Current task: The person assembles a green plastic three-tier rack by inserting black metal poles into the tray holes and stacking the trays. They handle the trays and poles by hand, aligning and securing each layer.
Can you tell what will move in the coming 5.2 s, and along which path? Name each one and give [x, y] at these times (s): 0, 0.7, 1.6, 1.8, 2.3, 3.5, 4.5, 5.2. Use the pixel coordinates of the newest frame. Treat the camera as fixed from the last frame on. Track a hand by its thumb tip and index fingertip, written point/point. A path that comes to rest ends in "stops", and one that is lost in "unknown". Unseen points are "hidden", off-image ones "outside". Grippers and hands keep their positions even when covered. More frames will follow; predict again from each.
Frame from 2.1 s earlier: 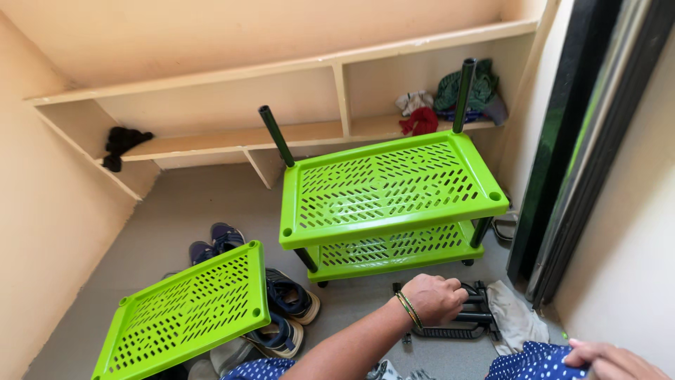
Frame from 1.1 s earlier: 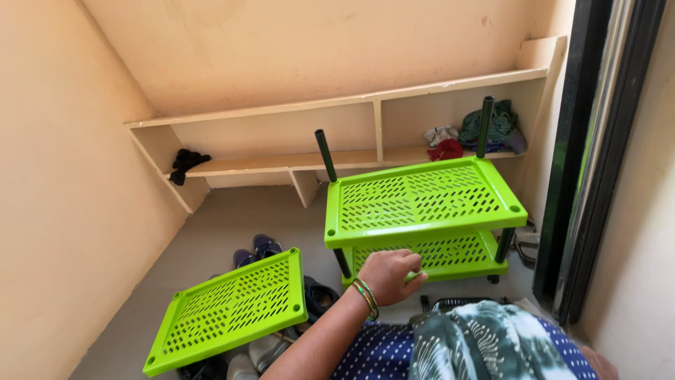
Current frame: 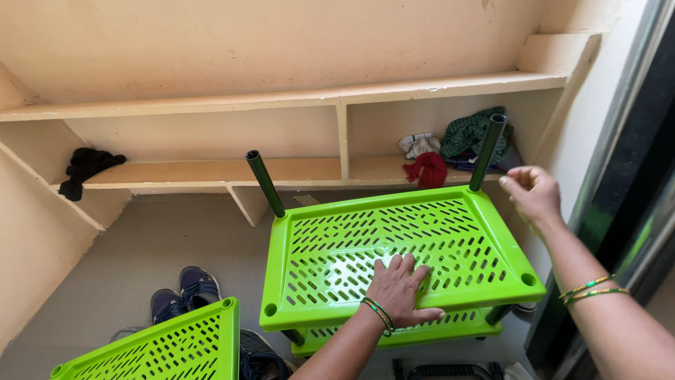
black pole: [486, 153] [506, 176] [507, 177] [506, 176] [509, 172] [507, 173] [506, 171] [497, 170]
left hand: [442, 318]/[421, 271] [451, 269]/[419, 230] [451, 266]/[421, 230] [451, 267]/[420, 230] [453, 266]/[422, 230] [450, 264]/[420, 228] [447, 263]/[419, 227] [443, 262]/[414, 226]
right hand: [502, 178]/[510, 175] [501, 126]/[512, 140] [500, 123]/[513, 141] [501, 124]/[511, 141] [501, 135]/[513, 143] [500, 133]/[511, 141] [497, 131]/[504, 141] [494, 115]/[503, 134]

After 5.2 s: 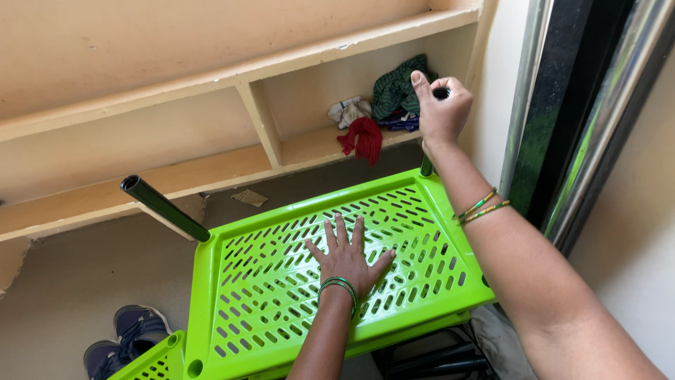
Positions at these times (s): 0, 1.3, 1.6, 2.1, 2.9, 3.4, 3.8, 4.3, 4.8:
black pole: [432, 136] [441, 137] [443, 136] [443, 138] [440, 138] [444, 137] stops
right hand: [416, 73]/[431, 93] [431, 82]/[441, 96] [433, 99]/[443, 102] [434, 81]/[443, 97] [431, 87]/[442, 99] [434, 105]/[445, 109] [431, 95]/[444, 102] [437, 102]/[446, 107] [434, 92]/[445, 96]

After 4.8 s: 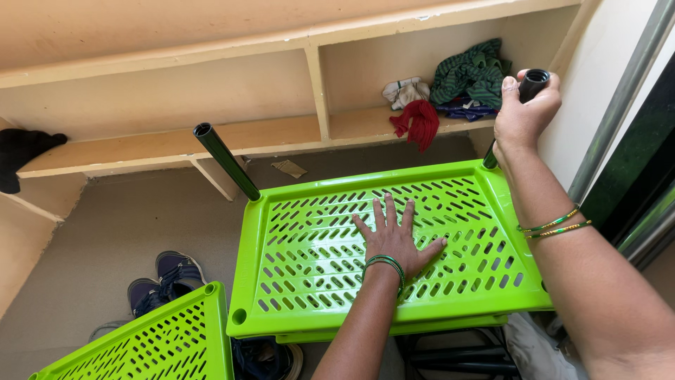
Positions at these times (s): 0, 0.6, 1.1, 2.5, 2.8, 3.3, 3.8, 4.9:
black pole: [512, 123] [519, 126] [513, 126] [515, 126] [518, 124] [513, 122] [514, 121] [526, 118]
left hand: [445, 240]/[408, 199] [448, 244]/[410, 202] [447, 243]/[410, 203] [448, 242]/[410, 202] [447, 242]/[409, 201] [446, 240]/[408, 199] [448, 242]/[409, 200] [510, 148]/[470, 106]
right hand: [506, 75]/[519, 81] [516, 90]/[528, 98] [508, 75]/[520, 89] [515, 62]/[528, 84] [514, 83]/[526, 92] [509, 72]/[531, 70] [507, 71]/[519, 84] [472, 192]/[478, 187]

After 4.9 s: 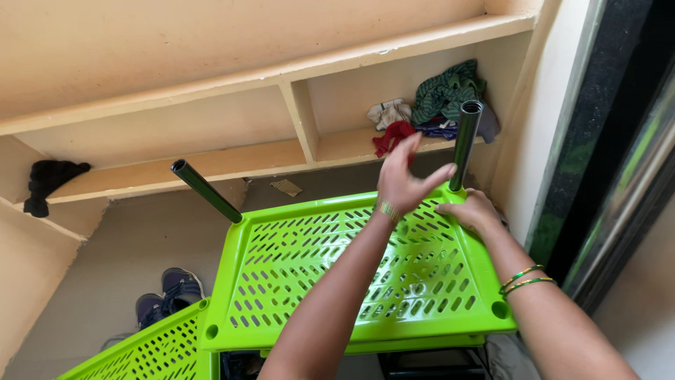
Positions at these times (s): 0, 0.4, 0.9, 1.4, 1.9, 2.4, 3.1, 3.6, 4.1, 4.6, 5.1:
left hand: [451, 175]/[417, 136] [503, 112]/[480, 121] [486, 90]/[475, 118] [495, 114]/[480, 123] [494, 100]/[487, 117] [485, 95]/[476, 112] [505, 99]/[486, 123] [512, 90]/[483, 113] [508, 99]/[488, 120] [496, 88]/[480, 116] [499, 96]/[477, 126]

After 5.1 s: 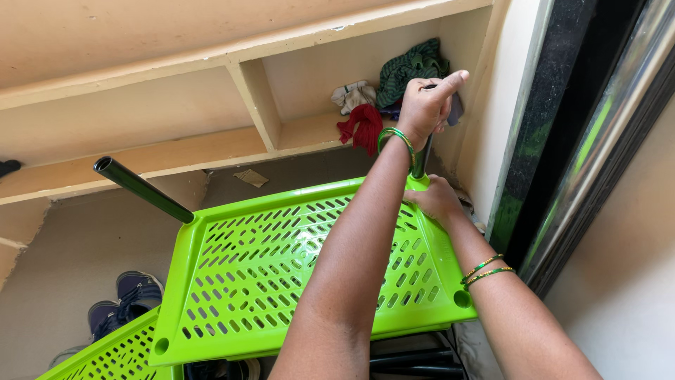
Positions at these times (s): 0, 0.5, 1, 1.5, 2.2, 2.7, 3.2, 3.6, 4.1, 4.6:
black pole: [424, 135] [423, 136] [424, 134] [422, 139] [429, 131] [372, 140] [267, 292] [170, 356] outside outside
left hand: [462, 77]/[441, 110] [470, 78]/[449, 102] [460, 74]/[443, 96] [463, 67]/[438, 107] [448, 81]/[432, 78] [367, 74]/[366, 73] [201, 254]/[214, 237] outside/[55, 349] outside outside
right hand: [404, 197]/[413, 192] [403, 198]/[412, 191] [402, 195]/[412, 189] [402, 195]/[410, 185] [406, 194]/[409, 190] [420, 193]/[448, 180] [361, 205]/[362, 220] [260, 375]/[255, 345] outside outside

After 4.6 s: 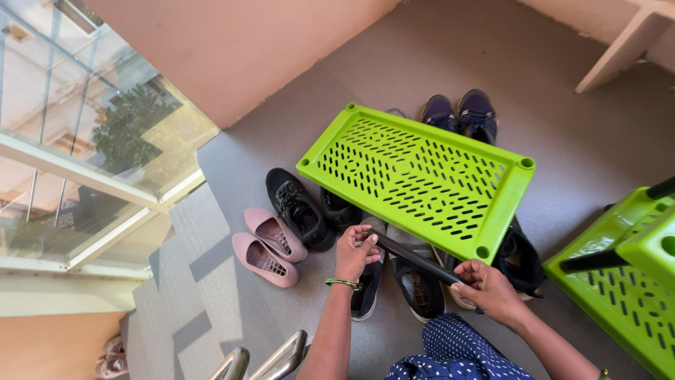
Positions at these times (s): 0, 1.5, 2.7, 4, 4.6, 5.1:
black pole: [421, 263] [404, 244] hidden hidden hidden hidden
left hand: [376, 236]/[371, 228] [367, 230]/[359, 221] [517, 307]/[500, 304] outside outside outside
right hand: [455, 287]/[457, 274] [427, 274]/[438, 254] outside outside outside outside

